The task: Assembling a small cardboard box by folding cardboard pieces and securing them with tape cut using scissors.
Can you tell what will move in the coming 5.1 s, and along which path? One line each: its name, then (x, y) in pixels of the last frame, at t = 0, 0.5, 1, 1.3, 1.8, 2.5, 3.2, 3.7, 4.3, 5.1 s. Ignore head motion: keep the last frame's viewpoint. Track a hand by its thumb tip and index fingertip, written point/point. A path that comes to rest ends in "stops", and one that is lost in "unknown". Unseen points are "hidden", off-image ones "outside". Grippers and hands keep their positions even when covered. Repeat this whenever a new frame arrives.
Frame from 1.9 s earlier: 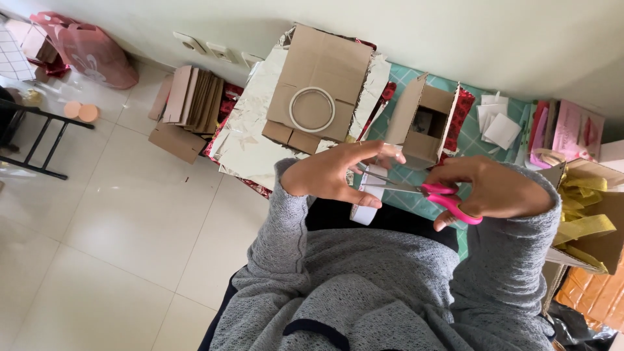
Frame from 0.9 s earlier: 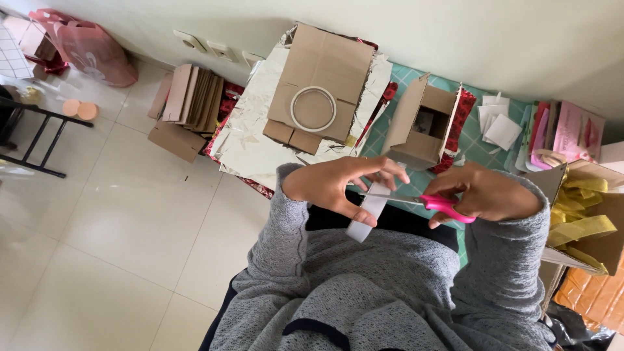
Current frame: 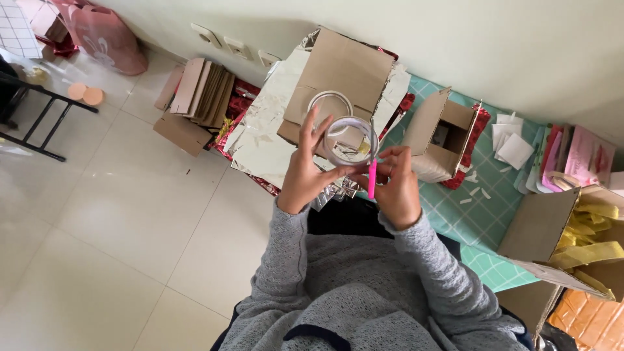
pink-handled scissors: (372, 168) (340, 121) (335, 120) (336, 122) (343, 117) stops
wide clear tape roll: (351, 142) (330, 111) stops
strip of clear tape: hidden hidden hidden hidden (370, 95) (468, 116) (479, 111) (479, 104) (462, 98) (454, 103)
left hand: (359, 171)/(314, 106) (340, 137)/(299, 88) (332, 142)/(321, 96) (328, 143)/(322, 101) (342, 140)/(368, 107) (414, 149)/(449, 135) (451, 160)/(450, 125) (440, 162)/(452, 139) stops
right hand: (349, 178)/(380, 156) (352, 138)/(357, 128) (349, 131)/(348, 127) (344, 139)/(352, 131) (395, 98)/(386, 97) (476, 140)/(475, 140) (509, 119)/(500, 112) (481, 109)/(486, 105) (465, 96)/(472, 92) (457, 102)/(471, 94)

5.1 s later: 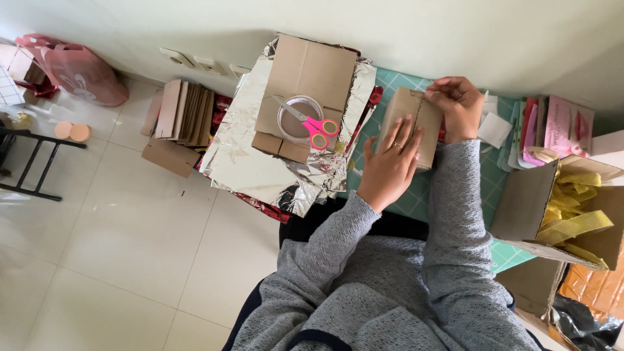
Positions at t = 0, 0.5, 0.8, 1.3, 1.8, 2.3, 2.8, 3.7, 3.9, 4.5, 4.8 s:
right hand: (424, 91)/(436, 81) (420, 95)/(434, 82) (423, 96)/(453, 69) (425, 101)/(428, 94) (422, 115)/(420, 101) (427, 110)/(423, 92) (434, 90)/(421, 92) (419, 107)/(439, 78) (418, 108)/(429, 88) (431, 98)/(424, 93) (436, 94)/(426, 93)

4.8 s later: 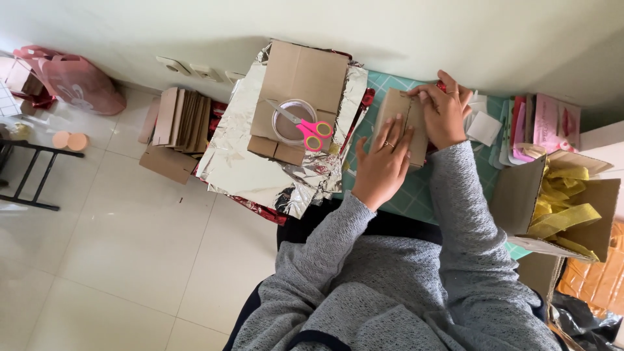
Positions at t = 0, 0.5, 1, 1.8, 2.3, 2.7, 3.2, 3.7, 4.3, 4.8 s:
pink-handled scissors: (304, 126) (304, 126) (304, 126) (304, 126) (301, 127) (306, 123) (343, 115) (449, 122) (464, 123) (466, 125)
wide clear tape roll: (294, 122) (294, 122) (294, 122) (294, 122) (291, 123) (293, 121) (308, 120) (367, 134) (386, 143) (401, 152)
left hand: (406, 151)/(413, 128) (407, 152)/(412, 129) (406, 151)/(411, 128) (357, 131)/(337, 97) (308, 154)/(263, 118) (306, 141)/(272, 116) (325, 139)/(289, 95) (375, 149)/(367, 94) (403, 160)/(393, 109) (424, 177)/(415, 128)
right hand: (424, 94)/(414, 93) (430, 93)/(421, 97) (420, 92)/(409, 92) (410, 117)/(413, 93) (313, 146)/(316, 120) (313, 144)/(318, 121) (332, 144)/(338, 120) (395, 147)/(422, 128) (399, 132)/(439, 118) (410, 128)/(446, 121)

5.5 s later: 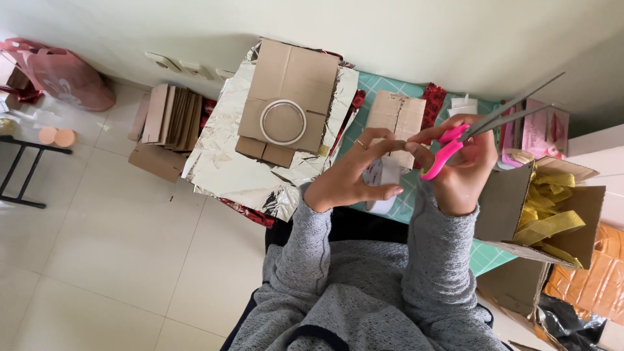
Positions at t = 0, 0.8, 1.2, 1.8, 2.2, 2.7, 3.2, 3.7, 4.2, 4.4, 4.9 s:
pink-handled scissors: (461, 137) (425, 169) (420, 190) (411, 200) (408, 203) (408, 202) (398, 199) (392, 151) (331, 145) (310, 127) (299, 125)
wide clear tape roll: (381, 187) (363, 183) (363, 197) (358, 210) (353, 216) (348, 217) (356, 177) (334, 140) (295, 128) (282, 124) (273, 121)
strip of clear tape: hidden hidden hidden hidden hidden (364, 176) (350, 136) (305, 116) hidden hidden hidden
left hand: (400, 193)/(409, 147) (374, 188)/(381, 136) (375, 205)/(390, 153) (371, 218)/(393, 174) (364, 224)/(391, 180) (358, 226)/(386, 176) (371, 194)/(365, 126) (349, 162)/(307, 103) (318, 150)/(264, 99) (308, 144)/(258, 106) (288, 142)/(249, 112)
right hand: (402, 142)/(446, 132) (414, 211)/(413, 155) (425, 223)/(414, 185) (416, 224)/(407, 199) (416, 223)/(407, 203) (416, 226)/(407, 206) (402, 241)/(388, 211) (366, 194)/(365, 159) (313, 164)/(340, 140) (320, 152)/(324, 143) (312, 140)/(316, 133)

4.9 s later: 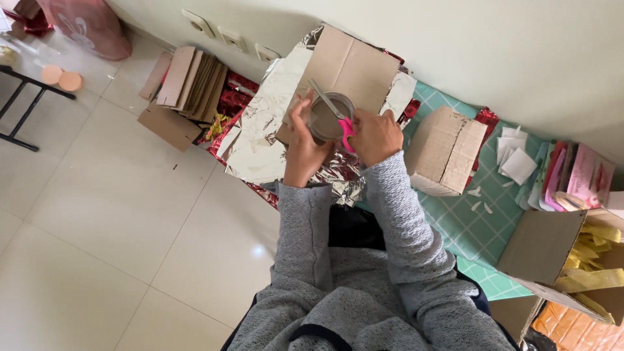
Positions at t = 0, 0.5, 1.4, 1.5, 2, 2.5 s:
strip of clear tape: hidden hidden (447, 148) (455, 152) (464, 162) (471, 164)
left hand: (336, 140)/(307, 102) (331, 139)/(325, 105) (421, 182)/(453, 162) (428, 187)/(455, 167) (431, 192)/(446, 175) (454, 191)/(460, 189)
right hand: (353, 141)/(359, 135) (349, 139)/(350, 126) (451, 158)/(451, 151) (459, 163)/(461, 159) (479, 172)/(481, 170) (474, 171)/(475, 171)

